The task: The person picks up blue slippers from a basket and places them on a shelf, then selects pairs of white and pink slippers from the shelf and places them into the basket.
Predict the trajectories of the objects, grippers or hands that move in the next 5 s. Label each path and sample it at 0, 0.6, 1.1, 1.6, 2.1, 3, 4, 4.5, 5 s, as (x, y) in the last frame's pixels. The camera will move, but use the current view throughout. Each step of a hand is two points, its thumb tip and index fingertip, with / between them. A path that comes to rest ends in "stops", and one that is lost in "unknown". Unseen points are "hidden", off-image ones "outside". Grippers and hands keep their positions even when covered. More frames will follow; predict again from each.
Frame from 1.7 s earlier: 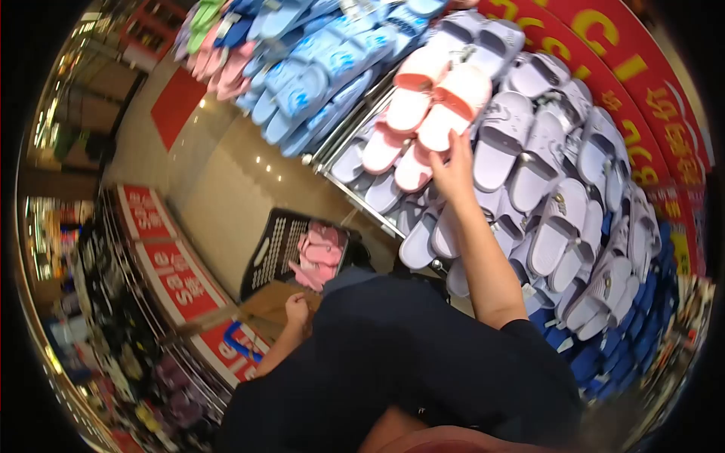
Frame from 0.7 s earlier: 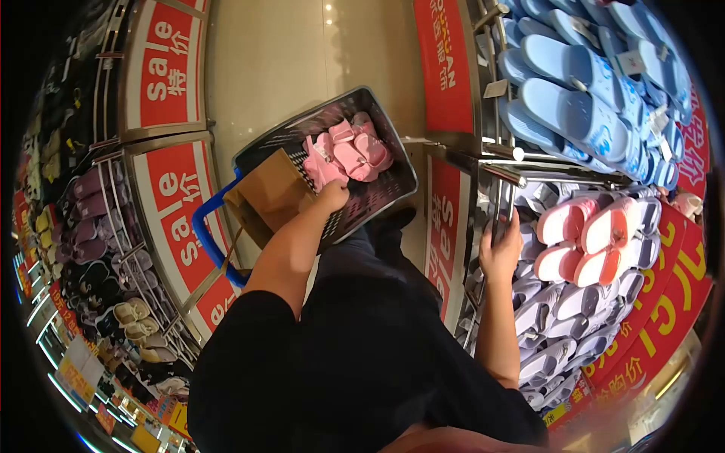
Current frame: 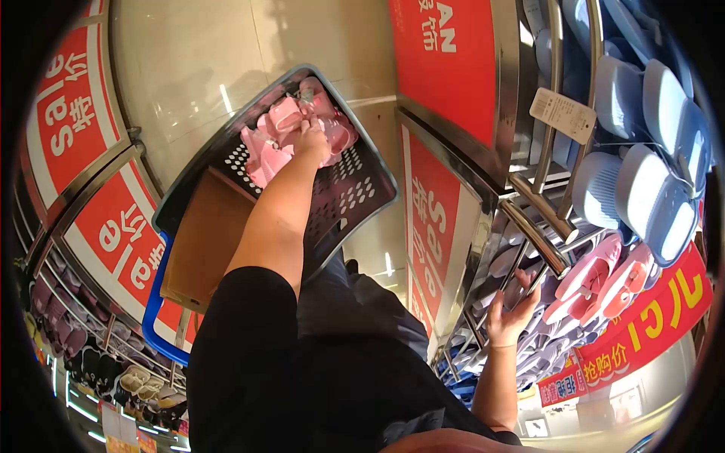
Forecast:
pair of pink slippers with cartoon print: (308, 134) (302, 178) (438, 365) (625, 327) (650, 271) (655, 274) stops
pair of pink slippers with cartoon print: hidden hidden hidden hidden hidden (260, 199) (269, 155) (291, 188) (490, 423)
left hand: (326, 142)/(313, 116) (296, 204)/(293, 201) (362, 410)/(367, 385) (587, 402)/(597, 382) (542, 361)/(548, 340) (297, 236)/(286, 220) (269, 168)/(258, 165) (305, 211)/(300, 207) (460, 434)/(477, 424)
right hand: (501, 296)/(532, 275) (502, 302)/(537, 279) (502, 335)/(554, 320) (578, 378)/(590, 360) (625, 323)/(626, 311) (499, 306)/(522, 287) (491, 300)/(506, 276) (491, 308)/(510, 288) (517, 338)/(542, 326)

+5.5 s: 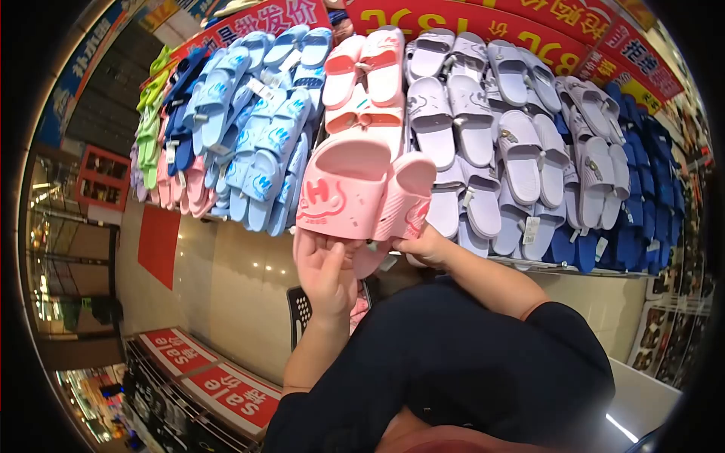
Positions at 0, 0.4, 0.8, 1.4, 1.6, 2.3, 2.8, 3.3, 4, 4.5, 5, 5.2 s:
pair of pink slippers with cartoon print: (365, 198) (396, 215) (384, 208) (362, 106) stops
pair of plain pink slippers with tag: hidden hidden hidden hidden hidden hidden hidden (333, 311) (297, 317) (340, 297) (414, 241) (430, 224)
left hand: (345, 245)/(325, 210) (401, 242)/(391, 231) (385, 228)/(382, 216) (369, 118)/(352, 114) (369, 152)/(354, 134) (354, 344)/(357, 341) (348, 320)/(349, 322) (340, 305)/(339, 309) (314, 340)/(311, 336) (310, 301)/(313, 299) (359, 251)/(389, 248) (374, 241)/(405, 238)
right hand: (395, 247)/(384, 218) (421, 245)/(419, 213) (412, 237)/(412, 202) (396, 150)/(413, 120) (410, 217)/(410, 189) (353, 248)/(345, 233) (353, 241)/(352, 236) (359, 237)/(356, 231) (350, 245)/(345, 229) (375, 296)/(359, 280) (452, 254)/(445, 233) (460, 242)/(456, 225)

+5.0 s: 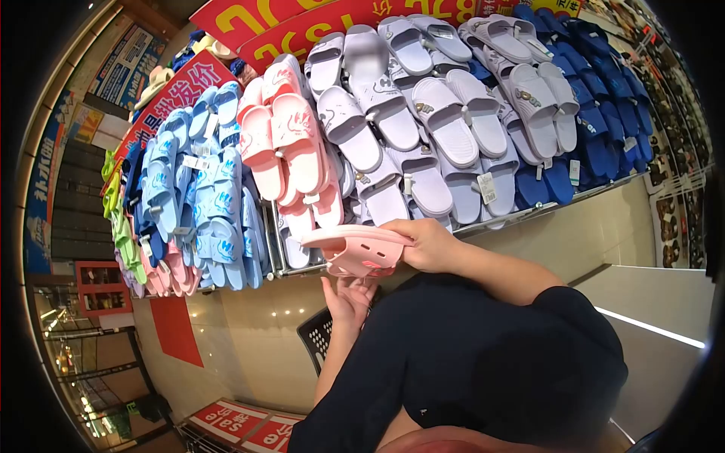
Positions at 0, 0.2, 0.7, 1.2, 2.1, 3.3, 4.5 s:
pair of plain pink slippers with tag: (357, 251) (360, 232) (394, 180) (355, 79) (343, 97) stops
pair of pink slippers with cartoon print: hidden hidden hidden hidden hidden (347, 333) (316, 343)
left hand: (322, 277)/(352, 262) (328, 264)/(358, 249) (361, 182)/(368, 181) (304, 102)/(297, 102) (369, 360)/(367, 359) (367, 320)/(368, 322) (329, 344)/(331, 339)
right hand: (393, 251)/(379, 234) (395, 238)/(388, 222) (427, 189)/(416, 174) (381, 77)/(381, 65) (340, 204)/(326, 182) (331, 261)/(315, 260) (328, 267)/(310, 262)

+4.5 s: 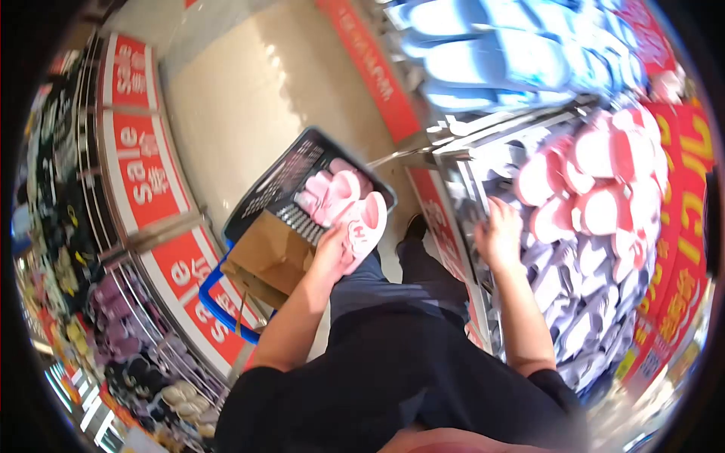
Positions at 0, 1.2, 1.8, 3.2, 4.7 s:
pair of pink slippers with cartoon print: (351, 217) (598, 322) (670, 255) (657, 220) (657, 220)
left hand: (344, 223)/(353, 224) (581, 334)/(588, 310) (678, 265)/(673, 241) (341, 233)/(337, 232) (337, 218)/(341, 212)
right hand: (483, 225)/(489, 199) (601, 361)/(599, 332) (672, 288)/(667, 274) (466, 221)/(476, 184) (466, 226)/(469, 196)

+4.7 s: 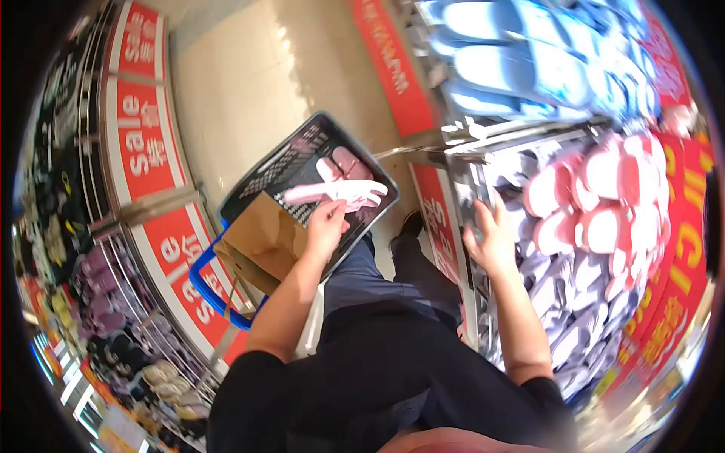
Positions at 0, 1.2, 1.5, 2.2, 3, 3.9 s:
pair of pink slippers with cartoon print: (336, 195) (577, 305) (585, 301) (578, 287) stops
left hand: (341, 207)/(345, 202) (590, 289)/(591, 271) (603, 283)/(605, 270) (437, 237)/(439, 226) (344, 236)/(343, 234) (336, 195)/(335, 190)
right hand: (472, 229)/(479, 200) (570, 327)/(581, 314) (581, 320)/(589, 309) (569, 329)/(587, 331) (517, 264)/(536, 237) (475, 217)/(495, 190)

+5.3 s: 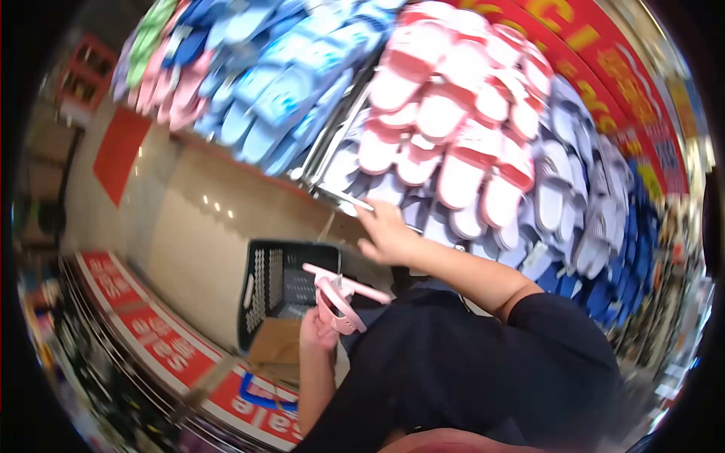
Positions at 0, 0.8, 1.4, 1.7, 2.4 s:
pair of pink slippers with embossed straps: (340, 297) (485, 220) (510, 133) (507, 132) (504, 131)
left hand: (318, 309)/(325, 304) (447, 249)/(441, 237) (512, 121)/(480, 95) (503, 167)/(488, 131) (402, 306)/(378, 296)
right hand: (365, 243)/(360, 203) (568, 257)/(554, 213) (570, 143)/(558, 139) (538, 154)/(563, 135) (530, 145)/(546, 133)

